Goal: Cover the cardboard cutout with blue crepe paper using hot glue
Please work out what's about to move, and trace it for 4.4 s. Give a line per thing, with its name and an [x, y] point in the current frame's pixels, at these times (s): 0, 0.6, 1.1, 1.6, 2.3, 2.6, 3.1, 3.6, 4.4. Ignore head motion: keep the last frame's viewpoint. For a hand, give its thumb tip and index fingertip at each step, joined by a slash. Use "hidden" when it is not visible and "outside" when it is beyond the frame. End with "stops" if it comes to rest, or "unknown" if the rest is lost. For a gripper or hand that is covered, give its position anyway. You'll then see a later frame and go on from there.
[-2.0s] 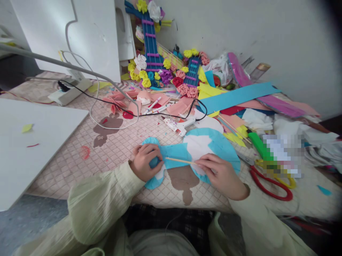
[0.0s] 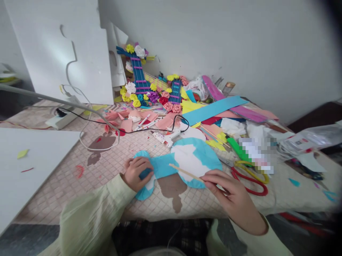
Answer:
wooden stick: [191, 176] [197, 199] [194, 198] [184, 197] [184, 194] [193, 185] [235, 155] hidden hidden
left hand: [151, 171]/[152, 170] [164, 200]/[167, 184] [157, 195]/[160, 203] [173, 202]/[173, 203] [150, 197]/[151, 201] [66, 209]/[70, 207] unknown
right hand: [208, 183]/[200, 181] [219, 212]/[210, 210] [214, 216]/[206, 213] [201, 216]/[195, 214] [200, 212]/[194, 207] [208, 202]/[203, 197] [239, 158]/[236, 157] [174, 169]/[169, 163] [150, 176]/[146, 172]

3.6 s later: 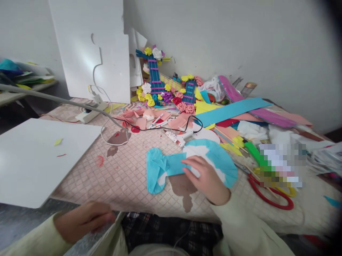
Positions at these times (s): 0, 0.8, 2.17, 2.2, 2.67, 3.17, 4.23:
white hot glue gun: [176, 138] [176, 138] [176, 138] [176, 138] [176, 138] [176, 138] [229, 120]
right hand: [186, 168]/[182, 162] [163, 172]/[159, 168] [161, 188]/[158, 174] [161, 189]/[158, 175] [188, 159]/[181, 156] [184, 136]/[175, 133] [221, 129]/[214, 129]

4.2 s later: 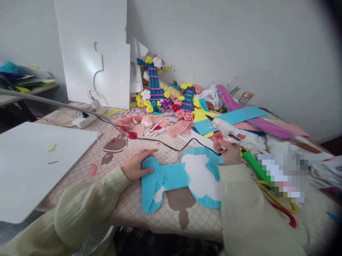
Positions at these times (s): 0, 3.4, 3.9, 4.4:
cardboard cutout with blue crepe paper: [185, 175] [188, 165] [187, 169] [187, 169]
left hand: [154, 170]/[158, 151] [164, 160]/[166, 160] stops

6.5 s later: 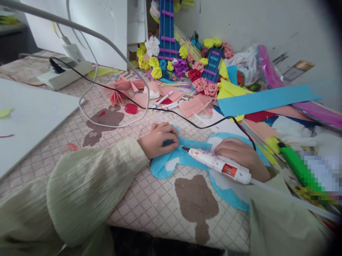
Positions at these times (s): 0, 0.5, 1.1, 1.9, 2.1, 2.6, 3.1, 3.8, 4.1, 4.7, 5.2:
white hot glue gun: [219, 164] [219, 164] [221, 163] [236, 150] [238, 146] [214, 120] [199, 129] [196, 125] stops
left hand: [178, 145]/[176, 149] [178, 145]/[176, 149] [179, 145]/[176, 149] [178, 152]/[176, 149] stops
right hand: [217, 158]/[220, 164] [218, 158]/[220, 164] [219, 158]/[221, 162] [227, 152]/[228, 150] [229, 150]/[226, 144] [221, 127]/[212, 115] [214, 130]/[199, 122] [292, 146]/[278, 143] [283, 176]/[280, 178] [302, 174]/[300, 181] [216, 156]/[210, 158]

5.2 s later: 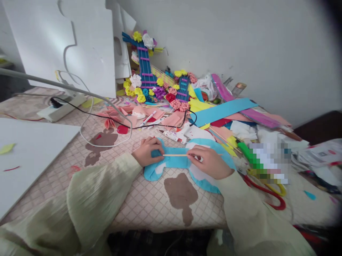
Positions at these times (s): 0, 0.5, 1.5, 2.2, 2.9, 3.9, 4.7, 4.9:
wooden stick: [178, 155] [179, 157] [178, 159] [178, 161] [178, 162] [179, 165] [235, 146] hidden
left hand: [163, 158]/[163, 156] [162, 156]/[163, 157] [162, 156]/[163, 156] [162, 156]/[163, 156] [162, 156]/[164, 156] [162, 153]/[164, 155] [154, 150]/[156, 151] [155, 150]/[156, 151]
right hand: [189, 157]/[186, 159] [189, 156]/[185, 157] [189, 158]/[185, 160] [189, 159]/[185, 161] [188, 161]/[185, 162] [189, 162]/[185, 164] [240, 149]/[235, 146] [235, 150]/[231, 148]

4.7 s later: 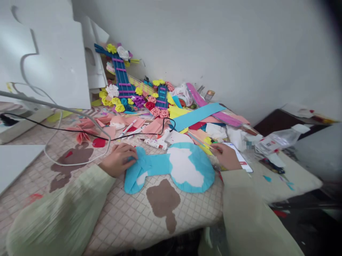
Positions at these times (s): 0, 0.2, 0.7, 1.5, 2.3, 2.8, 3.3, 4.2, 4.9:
wooden stick: [209, 146] hidden hidden hidden hidden hidden hidden [216, 141] [152, 148]
left hand: [135, 161]/[137, 161] [135, 161]/[136, 161] [138, 160]/[138, 160] [139, 160]/[142, 154] stops
right hand: [213, 149]/[210, 146] [210, 149]/[207, 148] [163, 162]/[153, 161] [148, 167]/[138, 168] [151, 169]/[142, 168] [143, 167]/[141, 166] [143, 167]/[141, 166] [213, 135]/[211, 135] [149, 154]/[147, 155]

